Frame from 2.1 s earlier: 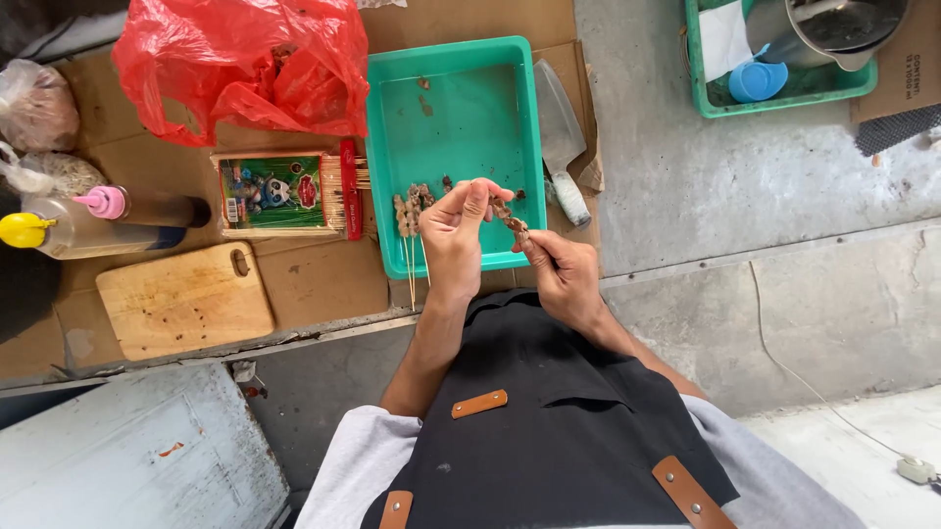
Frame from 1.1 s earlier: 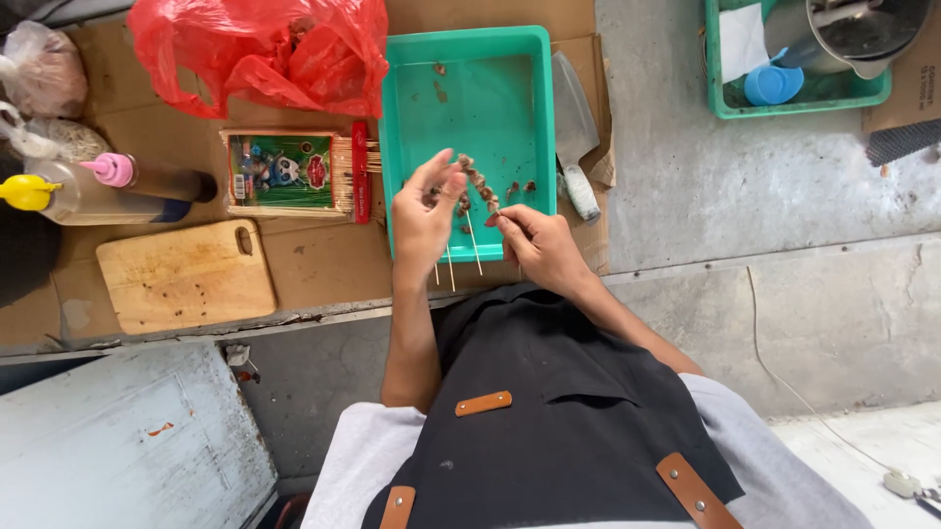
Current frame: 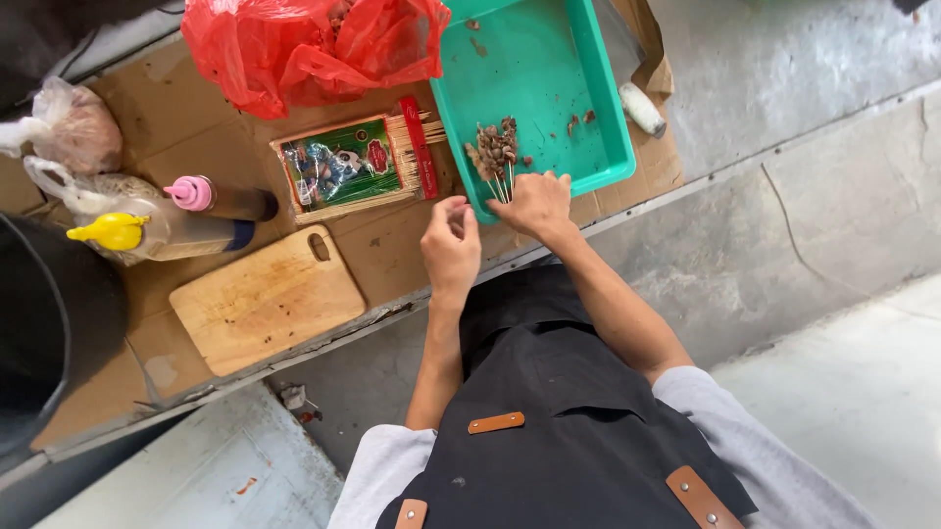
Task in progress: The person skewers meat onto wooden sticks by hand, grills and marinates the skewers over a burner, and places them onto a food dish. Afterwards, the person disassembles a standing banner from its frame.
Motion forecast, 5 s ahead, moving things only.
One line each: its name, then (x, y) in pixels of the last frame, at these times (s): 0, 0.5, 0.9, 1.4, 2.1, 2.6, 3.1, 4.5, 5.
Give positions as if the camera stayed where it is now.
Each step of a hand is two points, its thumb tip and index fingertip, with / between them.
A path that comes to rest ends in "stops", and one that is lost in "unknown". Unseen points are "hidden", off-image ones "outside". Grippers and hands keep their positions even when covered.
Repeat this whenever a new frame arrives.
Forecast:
bunch of raw meat skewers: (496, 162) (584, 144) outside outside outside outside outside outside hidden
left hand: (468, 212)/(460, 202) (473, 203)/(471, 195) (669, 172)/(665, 168) (675, 95)/(663, 77) (598, 126)/(590, 125) outside outside outside outside
right hand: (491, 207)/(522, 203) (549, 170)/(551, 185) (784, 197)/(757, 210) outside outside outside outside outside outside

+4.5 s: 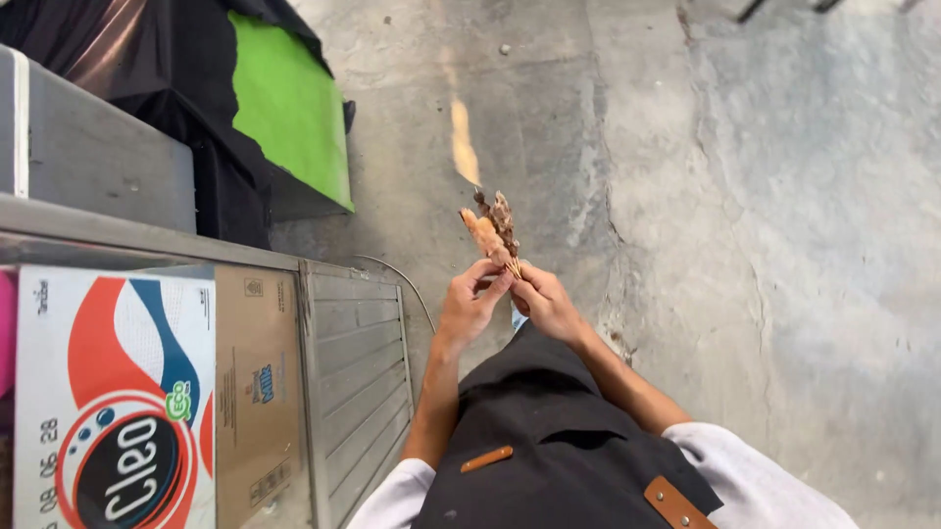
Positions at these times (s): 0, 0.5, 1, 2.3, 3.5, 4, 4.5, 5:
bunch of raw meat skewers: (496, 240) (434, 62) outside outside outside outside outside outside
left hand: (508, 275)/(511, 265) (454, 68)/(453, 67) outside outside outside outside outside outside
right hand: (513, 281)/(500, 281) (459, 92)/(444, 95) outside outside outside outside outside outside

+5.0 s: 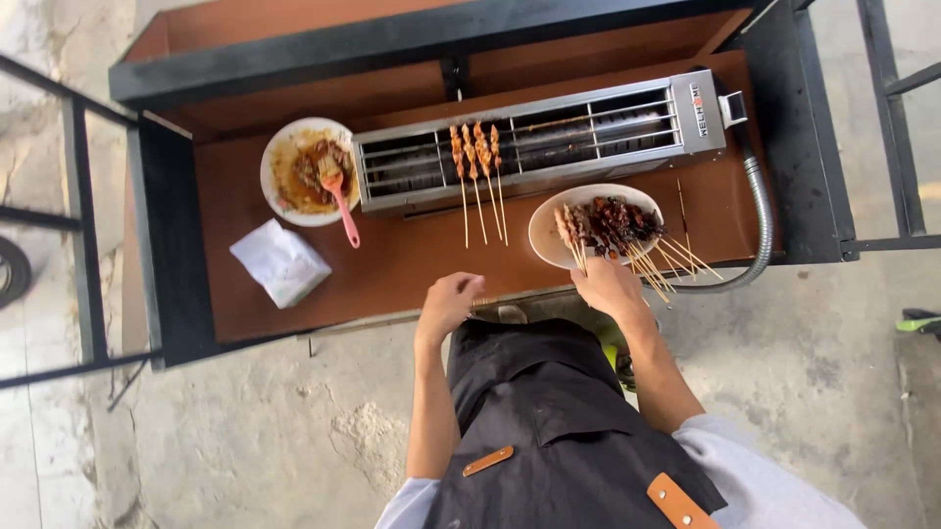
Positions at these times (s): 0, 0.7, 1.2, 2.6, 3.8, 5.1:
left hand: (482, 277)/(482, 279) (470, 219)/(466, 222) (475, 214)/(469, 220) (463, 212)/(463, 215) (488, 211)/(477, 219) (473, 204)/(475, 209)
right hand: (577, 270)/(586, 276) (498, 209)/(509, 211) (507, 210)/(512, 210) (497, 208)/(507, 206) stops

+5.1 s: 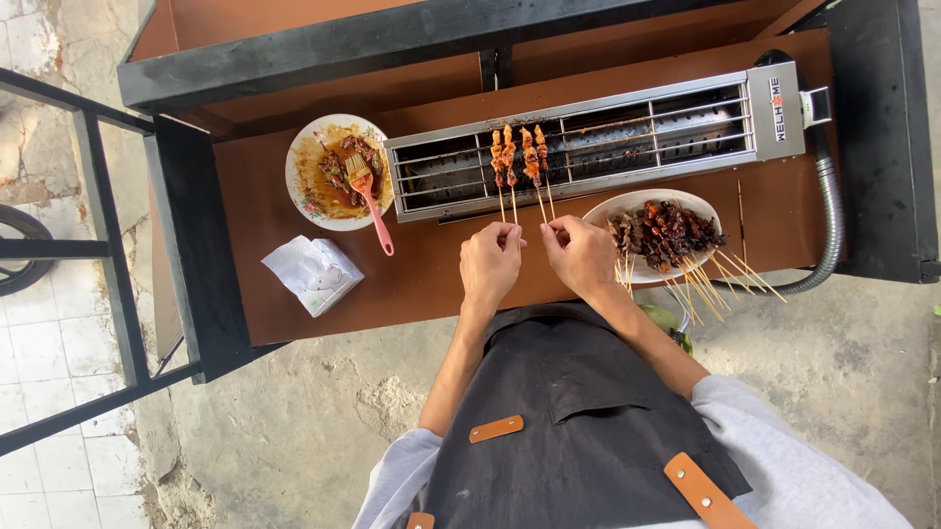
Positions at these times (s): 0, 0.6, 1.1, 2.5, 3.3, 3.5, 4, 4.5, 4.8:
left hand: (516, 227)/(517, 230) (526, 229)/(521, 235) (514, 224)/(497, 239) (522, 228)/(515, 233) (524, 230)/(522, 236) (517, 228)/(518, 232) (528, 225)/(529, 229) (529, 231)/(530, 236) (527, 235)/(530, 241)

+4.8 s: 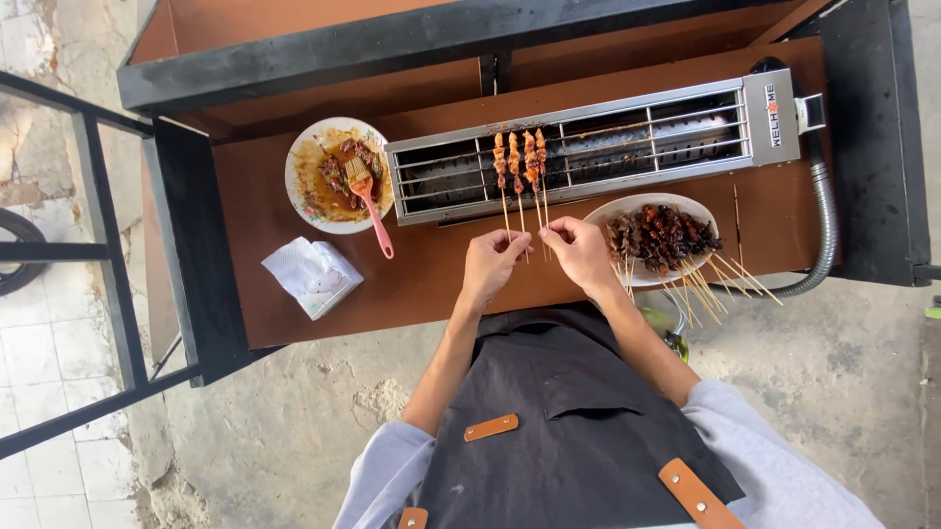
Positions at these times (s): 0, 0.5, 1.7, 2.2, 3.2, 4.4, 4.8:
small bunch of dark grilled skewers: hidden hidden hidden hidden (665, 269) (670, 272) (720, 244)
left hand: (527, 236)/(529, 242) (521, 231)/(527, 236) (513, 223)/(514, 222) (593, 234)/(595, 222) (630, 312)/(631, 294) (631, 299)/(617, 288) (630, 293)/(616, 286)
right hand: (544, 232)/(544, 233) (540, 231)/(540, 231) (547, 232)/(549, 229) (647, 236)/(650, 234) (684, 277)/(690, 280) (688, 300)/(694, 303) (738, 283)/(742, 281)

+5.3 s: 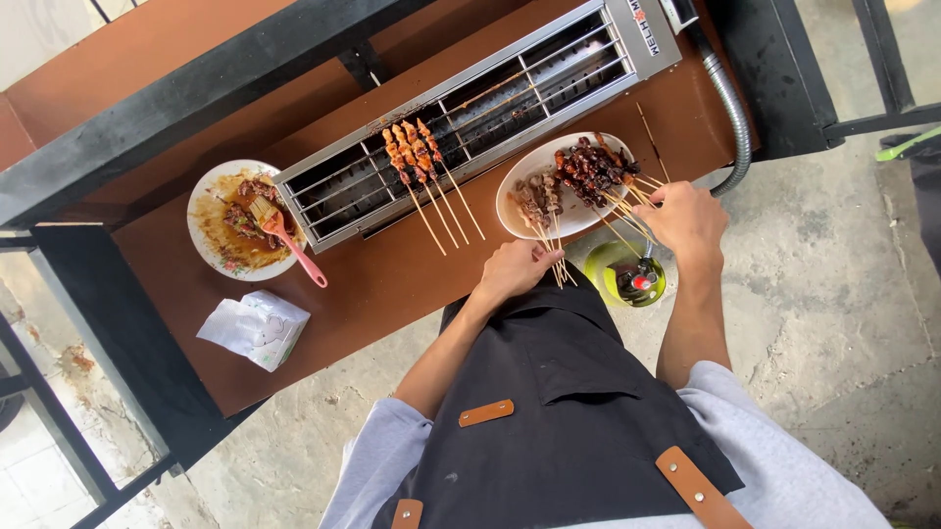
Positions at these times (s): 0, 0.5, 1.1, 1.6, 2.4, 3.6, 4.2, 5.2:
left hand: (560, 253)/(542, 264) (560, 251)/(553, 267) (549, 251)/(554, 264) (533, 257)/(539, 270) (520, 265)/(530, 280) (548, 263)/(550, 274) (547, 250)/(528, 261) (618, 231)/(627, 240)
right hand: (636, 212)/(651, 205) (570, 230)/(577, 231) (552, 230)/(564, 245) (524, 243)/(535, 248) (517, 242)/(526, 246) (546, 246)/(553, 245) (629, 193)/(643, 187) (625, 213)/(627, 211)

